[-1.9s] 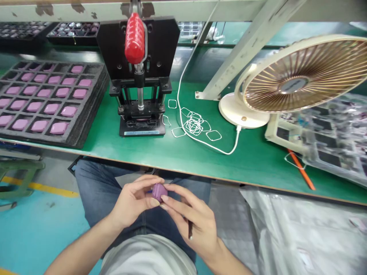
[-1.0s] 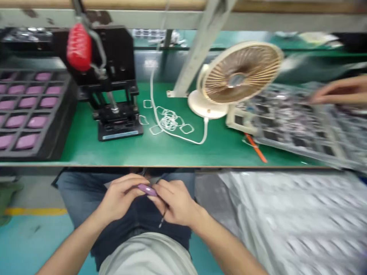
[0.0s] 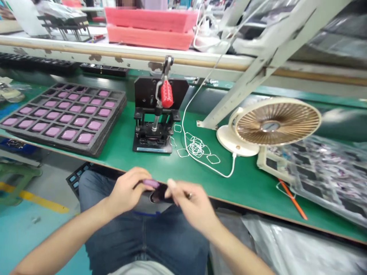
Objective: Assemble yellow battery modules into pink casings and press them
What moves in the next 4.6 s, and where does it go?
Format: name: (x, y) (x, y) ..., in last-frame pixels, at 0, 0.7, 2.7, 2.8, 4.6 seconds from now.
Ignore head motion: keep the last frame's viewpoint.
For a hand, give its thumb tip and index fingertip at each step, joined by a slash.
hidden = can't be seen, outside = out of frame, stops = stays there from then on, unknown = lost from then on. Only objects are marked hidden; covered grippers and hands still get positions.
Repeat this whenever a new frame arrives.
pink casing: (151, 183) (140, 150) hidden hidden hidden
black tweezers: (187, 195) (194, 120) (81, 28) outside (200, 170)
left hand: (150, 181)/(155, 180) (141, 149)/(143, 146) (154, 143)/(157, 135) (154, 143)/(157, 135) (79, 99)/(81, 97)
right hand: (170, 176)/(170, 196) (171, 100)/(168, 99) (59, 30)/(77, 45) outside/(74, 2) (190, 167)/(185, 165)

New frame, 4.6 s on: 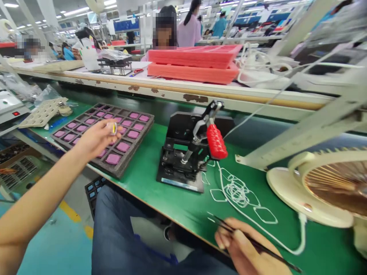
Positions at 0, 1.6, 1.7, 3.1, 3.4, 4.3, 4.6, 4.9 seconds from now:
pink casing with yellow battery: (112, 128) (182, 233) (183, 231) (193, 272) (202, 258) (189, 246) (192, 257) outside
black tweezers: (252, 243) outside outside hidden hidden outside outside outside
white gasket ring: hidden (194, 233) (222, 242) hidden hidden hidden hidden hidden
small silver-pink button: hidden hidden hidden hidden outside (193, 257) hidden hidden
left hand: (116, 125)/(118, 123) (186, 229)/(190, 222) (186, 227)/(190, 220) (194, 260)/(190, 249) (198, 249)/(199, 237) (192, 255)/(185, 232) (190, 262)/(190, 242) outside/(201, 272)
right hand: (235, 233)/(225, 223) (205, 253)/(210, 254) (230, 250)/(235, 248) outside outside (193, 261)/(195, 257) (189, 267)/(195, 249) outside

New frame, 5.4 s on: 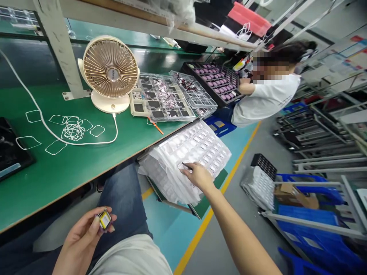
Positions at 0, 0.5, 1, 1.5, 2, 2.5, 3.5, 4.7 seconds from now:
pink casing with yellow battery: (104, 220) (102, 219) (52, 248) (40, 243) (40, 246) (41, 239) (35, 247) outside
black tweezers: (188, 167) (158, 177) (97, 197) (83, 244) (81, 250) (67, 253) (70, 210) hidden
pink back cover: hidden (140, 178) (72, 220) (47, 238) (42, 243) (42, 237) (36, 246) hidden
left hand: (101, 217)/(105, 210) (104, 222)/(108, 205) (44, 257)/(61, 226) (39, 259)/(39, 227) (39, 265)/(39, 228) (29, 242)/(36, 224) (39, 257)/(18, 240) outside
right hand: (182, 169)/(184, 166) (146, 174)/(149, 175) (73, 219)/(79, 218) (62, 242)/(45, 244) (61, 243)/(41, 250) (51, 242)/(39, 232) (35, 236)/(62, 237) unknown

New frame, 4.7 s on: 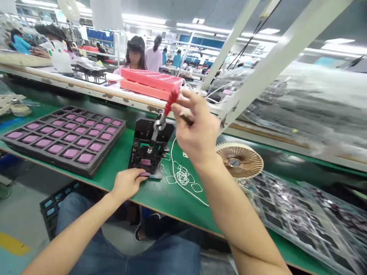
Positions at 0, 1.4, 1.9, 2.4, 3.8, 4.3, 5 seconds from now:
pink casing: (146, 162) (105, 146) hidden hidden hidden hidden hidden
pink casing with yellow battery: hidden hidden hidden hidden hidden (74, 104) (125, 205)
black tweezers: (186, 120) (111, 149) (123, 124) (145, 78) hidden hidden (158, 208)
red-handled press lever: (172, 99) (162, 134) stops
left hand: (144, 176)/(146, 172) (150, 168)/(147, 163) unknown
right hand: (175, 109)/(175, 96) (105, 149)/(105, 142) (89, 117)/(94, 115) (130, 73)/(136, 86) unknown

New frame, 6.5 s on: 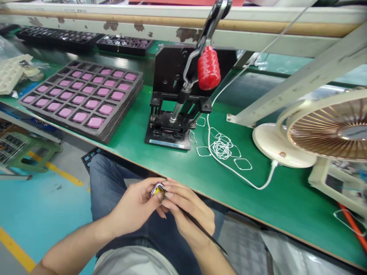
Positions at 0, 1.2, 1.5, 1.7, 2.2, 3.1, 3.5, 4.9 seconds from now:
black tweezers: (196, 223) (194, 227) (195, 228) (196, 228) (194, 226) (202, 217) (201, 215) outside
left hand: (170, 193)/(171, 183) (166, 193)/(171, 182) (168, 194)/(172, 184) (168, 194)/(172, 183) (166, 194)/(171, 182) (164, 185)/(171, 181) (163, 185)/(170, 181) unknown
right hand: (165, 200)/(165, 196) (164, 201)/(162, 196) (165, 201)/(164, 197) (165, 201)/(164, 198) (165, 201)/(163, 197) (175, 195)/(175, 193) (170, 196)/(169, 193) outside

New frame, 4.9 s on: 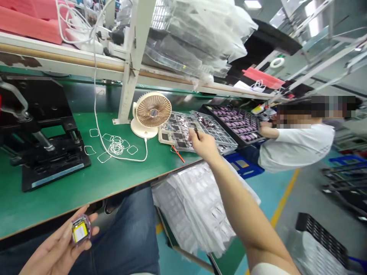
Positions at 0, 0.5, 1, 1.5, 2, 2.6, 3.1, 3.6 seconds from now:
pink casing with yellow battery: hidden hidden (81, 238) (66, 217) (50, 228) (52, 231) (56, 229) (63, 230)
black tweezers: (197, 134) (179, 152) (153, 177) (113, 215) (99, 219) (99, 222) (99, 221) (97, 226)
small silver-pink button: hidden hidden hidden (82, 229) (66, 233) (67, 235) (70, 233) hidden
right hand: (187, 131)/(187, 141) (189, 135)/(193, 135) (197, 131)/(193, 128) (84, 231)/(87, 228) (68, 234)/(72, 232) (68, 236)/(73, 232) (73, 232)/(74, 231) (72, 231)/(84, 224)

